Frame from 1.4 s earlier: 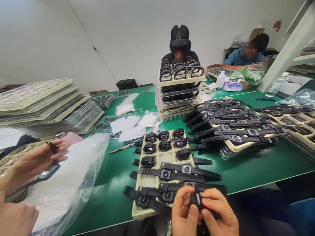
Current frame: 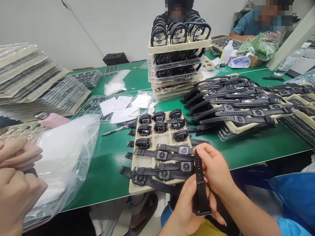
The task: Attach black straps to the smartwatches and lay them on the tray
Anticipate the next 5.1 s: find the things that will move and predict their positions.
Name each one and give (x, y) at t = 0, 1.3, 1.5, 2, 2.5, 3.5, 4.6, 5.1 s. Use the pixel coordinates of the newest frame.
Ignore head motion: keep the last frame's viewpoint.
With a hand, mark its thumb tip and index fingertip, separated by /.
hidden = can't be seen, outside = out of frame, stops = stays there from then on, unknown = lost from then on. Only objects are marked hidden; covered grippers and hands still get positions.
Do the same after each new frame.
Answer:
black smartwatch with strap: (201, 195) (203, 193) (202, 186) (207, 182) (206, 180) (200, 186) (202, 185) (199, 182)
left hand: (194, 178)/(207, 183) (202, 191)/(209, 189) (203, 189)/(204, 180) (205, 191)/(207, 186) (202, 192)/(205, 188) (200, 187)/(196, 170) (202, 190)/(200, 176) (202, 187)/(198, 173)
right hand: (196, 146)/(195, 156) (202, 162)/(195, 170) (203, 189)/(196, 169) (210, 169)/(203, 173) (210, 170)/(204, 174) (206, 179)/(194, 173) (208, 175)/(201, 166) (205, 178)/(199, 171)

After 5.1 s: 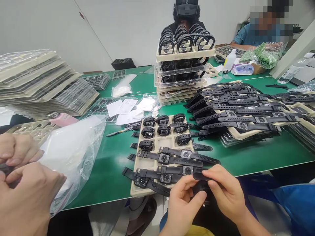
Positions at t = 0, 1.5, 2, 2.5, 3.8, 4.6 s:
black smartwatch with strap: (201, 187) (198, 189) (200, 194) (199, 197) (198, 193) (204, 203)
right hand: (207, 183)/(201, 176) (207, 188)/(206, 190) (210, 199)/(204, 189) (211, 204)/(207, 197) (211, 195)/(205, 194) (213, 198)/(211, 197)

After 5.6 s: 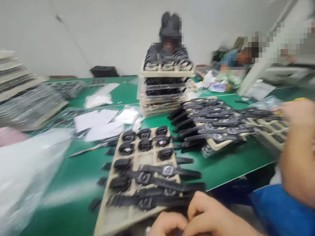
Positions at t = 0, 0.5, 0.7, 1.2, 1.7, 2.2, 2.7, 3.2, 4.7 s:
black smartwatch with strap: hidden hidden (183, 226) (179, 231) (174, 212) (158, 153) (147, 159) stops
black smartwatch with strap: (168, 170) (168, 170) (168, 170) (168, 170) (168, 170) (168, 170) (168, 170) (171, 183) (179, 215)

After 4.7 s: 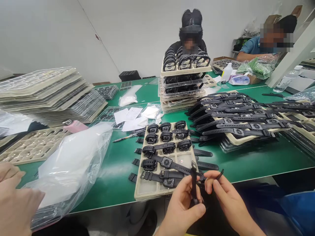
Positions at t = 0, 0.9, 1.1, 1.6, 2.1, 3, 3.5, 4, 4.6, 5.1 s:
black smartwatch with strap: (198, 195) (206, 199) (205, 202) (205, 198) (207, 197) (188, 209) (197, 216) (194, 203) (201, 195) (202, 196)
left hand: (202, 209)/(196, 178) (209, 197)/(211, 191) (216, 211)/(207, 195) (209, 200)/(210, 193) (207, 194)/(206, 187) (178, 187)/(180, 170) (181, 190)/(182, 176) (185, 198)/(183, 180) (192, 199)/(192, 187) (196, 196)/(199, 187)
right hand: (213, 182)/(204, 179) (212, 185)/(208, 186) (212, 184)/(208, 187) (211, 181)/(207, 183) (212, 179)/(212, 181) unknown

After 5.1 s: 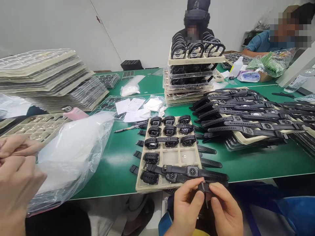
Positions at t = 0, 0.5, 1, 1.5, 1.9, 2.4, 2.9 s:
black smartwatch with strap: (206, 193) (203, 193) (203, 219) (208, 224) (209, 208) (208, 204) (210, 203)
left hand: (201, 193)/(203, 184) (204, 196)/(206, 188) (197, 189)/(203, 197) (205, 204)/(212, 208) (203, 188)/(216, 201) (205, 190)/(216, 202) (205, 192)/(217, 203)
right hand: (212, 199)/(207, 190) (208, 202)/(203, 193) (206, 186)/(197, 179) (203, 182)/(207, 194) (210, 157)/(209, 168) (212, 156)/(211, 165) (211, 155)/(211, 164)

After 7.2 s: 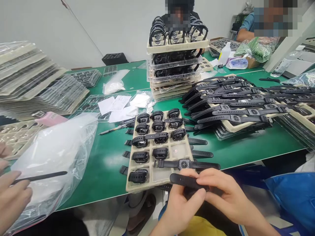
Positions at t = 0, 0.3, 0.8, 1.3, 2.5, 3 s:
left hand: (201, 190)/(198, 181) (200, 189)/(194, 179) (197, 189)/(194, 176) (197, 191)/(191, 180) (197, 198)/(196, 184) (200, 196)/(193, 185)
right hand: (202, 194)/(196, 185) (211, 194)/(209, 186) (214, 182)/(210, 183) (207, 189)/(204, 186) (203, 192)/(196, 182) (205, 189)/(197, 177)

